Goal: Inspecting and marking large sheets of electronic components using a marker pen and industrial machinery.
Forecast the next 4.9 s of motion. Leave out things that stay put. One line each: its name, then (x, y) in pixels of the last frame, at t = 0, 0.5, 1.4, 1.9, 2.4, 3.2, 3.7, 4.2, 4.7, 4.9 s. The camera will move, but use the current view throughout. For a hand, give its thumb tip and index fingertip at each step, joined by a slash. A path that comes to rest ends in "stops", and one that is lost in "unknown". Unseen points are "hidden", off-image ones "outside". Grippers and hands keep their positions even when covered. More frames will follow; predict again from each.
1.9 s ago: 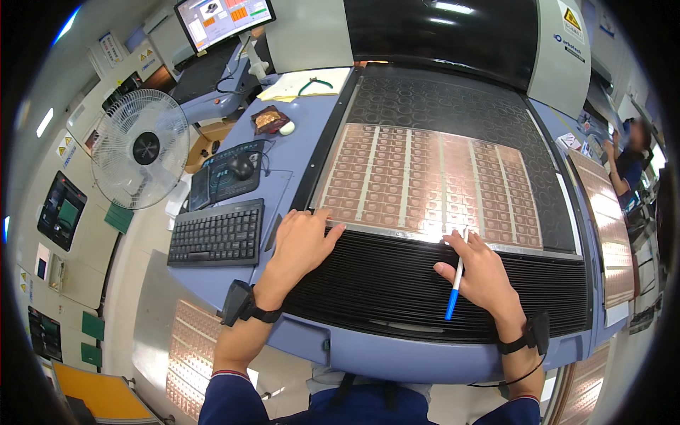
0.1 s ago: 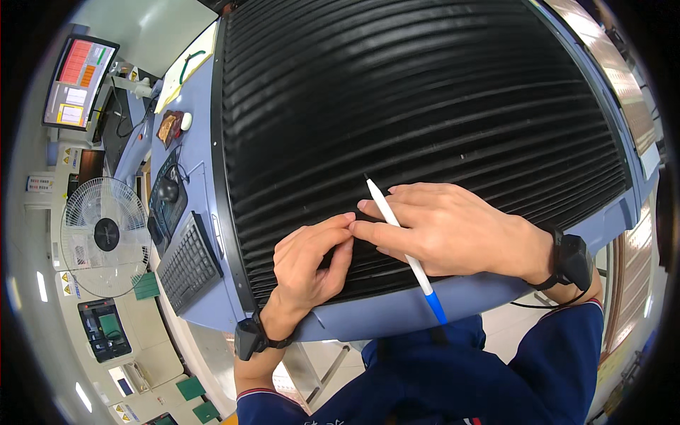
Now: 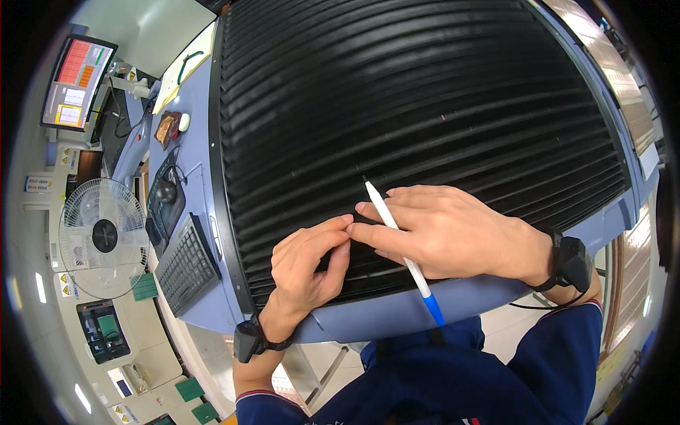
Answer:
white marker pen with blue cap: (404, 251) (405, 252) (422, 122) (427, 132) (439, 185) (450, 214) (456, 205) (454, 138) (458, 195) (459, 194)
left hand: (345, 235)/(344, 229) (351, 236)/(350, 227) (548, 382)/(551, 301) (543, 376)/(540, 315) outside/(469, 422) outside outside (498, 363)/(458, 331) (324, 199)/(335, 200) (336, 203)/(345, 202)
right hand: (392, 244)/(370, 224) (391, 245)/(378, 226) (410, 179)/(396, 163) (413, 177)/(390, 163) (414, 189)/(394, 171) (416, 191)/(399, 172) (418, 187)/(401, 167) (434, 162)/(421, 148) (418, 177)/(403, 163) (421, 175)/(405, 163)

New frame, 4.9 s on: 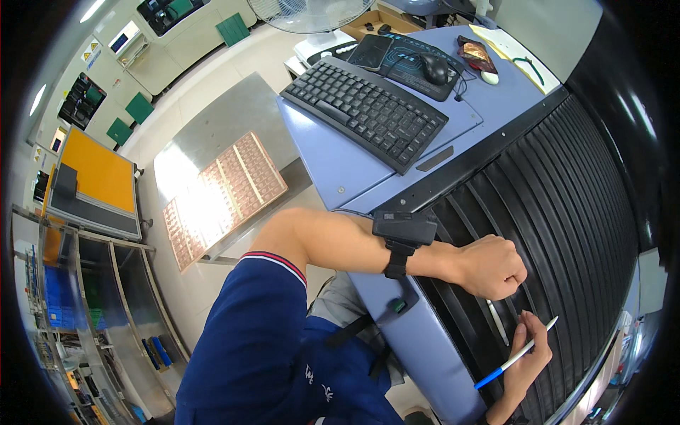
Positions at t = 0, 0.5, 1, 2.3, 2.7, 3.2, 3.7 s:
white marker pen with blue cap: (517, 356) (521, 353) (521, 354) (542, 324) (525, 364) (491, 415) (509, 406)
copper circuit panel sheet: hidden hidden hidden (575, 254) (576, 241) (482, 238) (442, 229)
left hand: (506, 282)/(502, 285) (506, 277)/(503, 281) (503, 291)/(501, 291) (498, 170)/(499, 154) (499, 252)/(500, 168) (384, 232)/(372, 163) (336, 212)/(321, 145)
right hand: (521, 328)/(527, 315) (530, 322)/(533, 312) (528, 324)/(531, 313) (536, 316)/(562, 305) (530, 337)/(553, 331) (516, 396)/(524, 372) (502, 377)/(503, 368)

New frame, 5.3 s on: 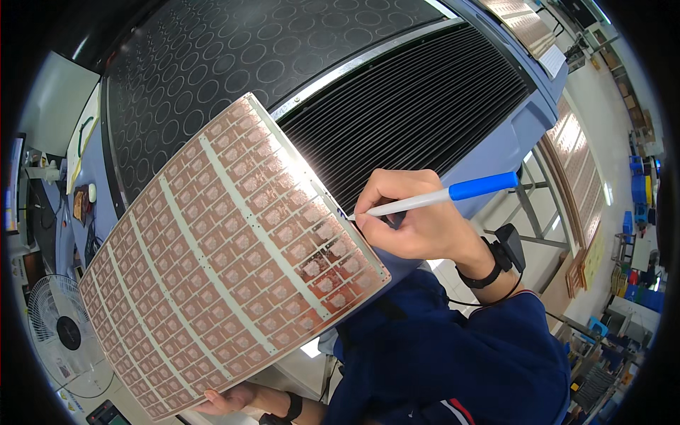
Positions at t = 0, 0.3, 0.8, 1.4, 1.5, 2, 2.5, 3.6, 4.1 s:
white marker pen with blue cap: (433, 198) (437, 195) (432, 188) (437, 151) (452, 136) (463, 125) (458, 129) (559, 197) hidden
copper circuit panel sheet: (218, 260) (220, 257) (217, 259) (209, 261) (206, 263) outside (294, 417) hidden hidden
left hand: (204, 391)/(170, 387) (206, 390)/(172, 388) (206, 386)/(171, 382) (210, 380)/(171, 375) (208, 377)/(173, 372) outside (330, 422)/(337, 416) (167, 252)/(180, 255) (186, 247)/(203, 254)
right hand: (363, 217)/(368, 214) (370, 217)/(374, 216) (371, 222)/(374, 217) (385, 198)/(389, 195) (402, 168)/(405, 165) (420, 136)/(423, 132) (410, 139)/(416, 138) (564, 198)/(567, 190) unknown

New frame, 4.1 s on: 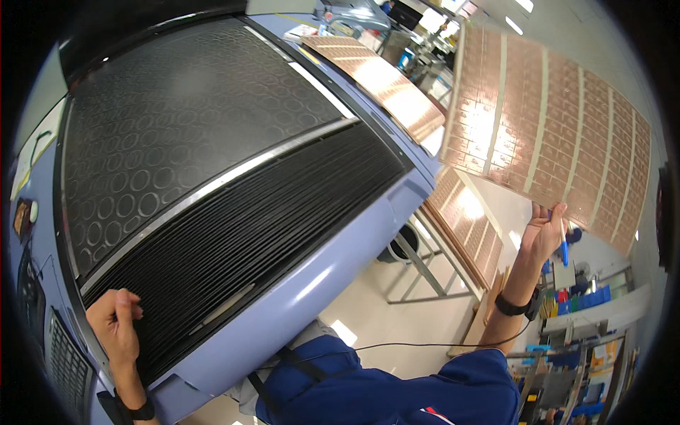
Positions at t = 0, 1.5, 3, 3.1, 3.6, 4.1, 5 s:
white marker pen with blue cap: (563, 240) (401, 206) (210, 225) (209, 222) (205, 229) (182, 266) (207, 297)
copper circuit panel sheet: (552, 133) (265, 66) (142, 159) (142, 158) (152, 149) (135, 128) hidden
left hand: (121, 289)/(133, 303) (110, 279)/(124, 285) (119, 281)/(98, 263) (117, 284)/(97, 267) unknown
right hand: (564, 204)/(558, 199) (374, 157)/(360, 153) (192, 228)/(187, 196) (191, 225)/(186, 194) (192, 230)/(184, 197) (163, 271)/(149, 246) (196, 295)/(174, 283)

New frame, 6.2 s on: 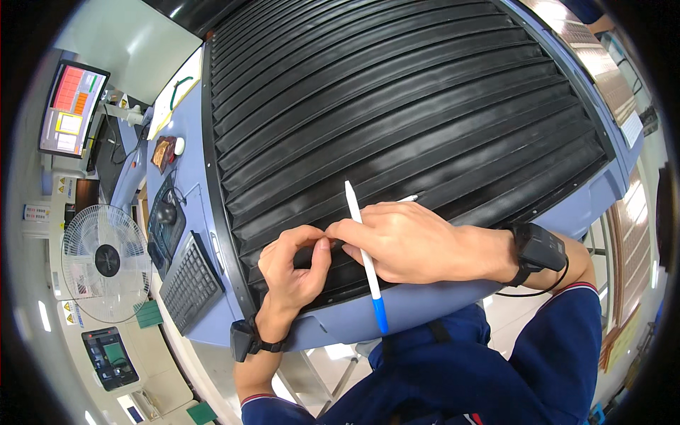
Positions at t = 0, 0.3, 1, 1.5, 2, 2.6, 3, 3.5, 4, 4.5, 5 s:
white marker pen with blue cap: (367, 257) (368, 255) (368, 253) (368, 253) (369, 253) (376, 251) (373, 251) (378, 251) (378, 250) (376, 250) (372, 243)
right hand: (352, 251)/(339, 233) (355, 250)/(349, 236) (355, 248)/(355, 235) (355, 247)/(354, 234) (357, 247)/(357, 234) (357, 246)/(351, 232) (357, 245)/(352, 232) (359, 245)/(351, 230) (359, 244)/(351, 229) (355, 244)/(353, 231) (361, 233)/(349, 220)

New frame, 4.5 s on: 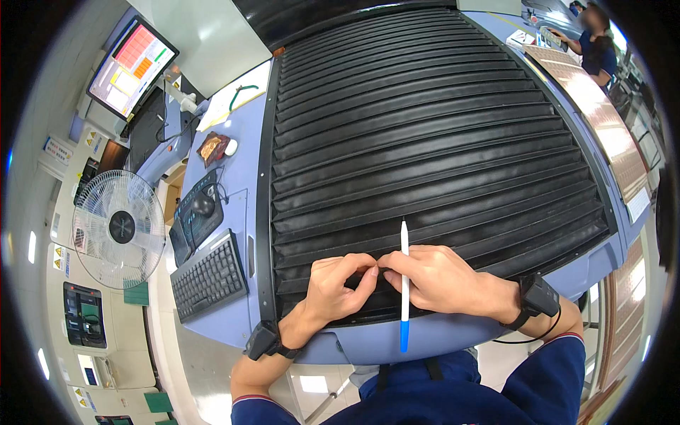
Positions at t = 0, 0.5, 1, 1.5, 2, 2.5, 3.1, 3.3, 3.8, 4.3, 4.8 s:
white marker pen with blue cap: (405, 286) (403, 279) (459, 185) (450, 180) (459, 168) (469, 126) (449, 190) (454, 212) (440, 225) (432, 227) (428, 262)
copper circuit panel sheet: hidden (369, 21) (369, 21) (385, 137) (392, 122) (426, 72) (376, 129) (387, 142) (382, 141) (397, 133) (372, 122)
left hand: (372, 267)/(371, 262) (360, 261)/(357, 255) (275, 206)/(246, 186) (293, 206)/(273, 192) (244, 209)/(239, 187) (306, 216)/(293, 192) (318, 220)/(295, 198) (317, 228)/(296, 208) (307, 237)/(284, 217) (205, 302)/(187, 297) (365, 239)/(361, 217)
right hand: (388, 278)/(389, 267) (395, 269)/(389, 256) (446, 161)/(446, 146) (438, 183)/(443, 158) (449, 155)/(459, 142) (435, 126)/(427, 134) (432, 182)/(435, 165) (432, 204)/(440, 184) (422, 219)/(429, 185) (420, 221)/(430, 183) (402, 258)/(392, 226)

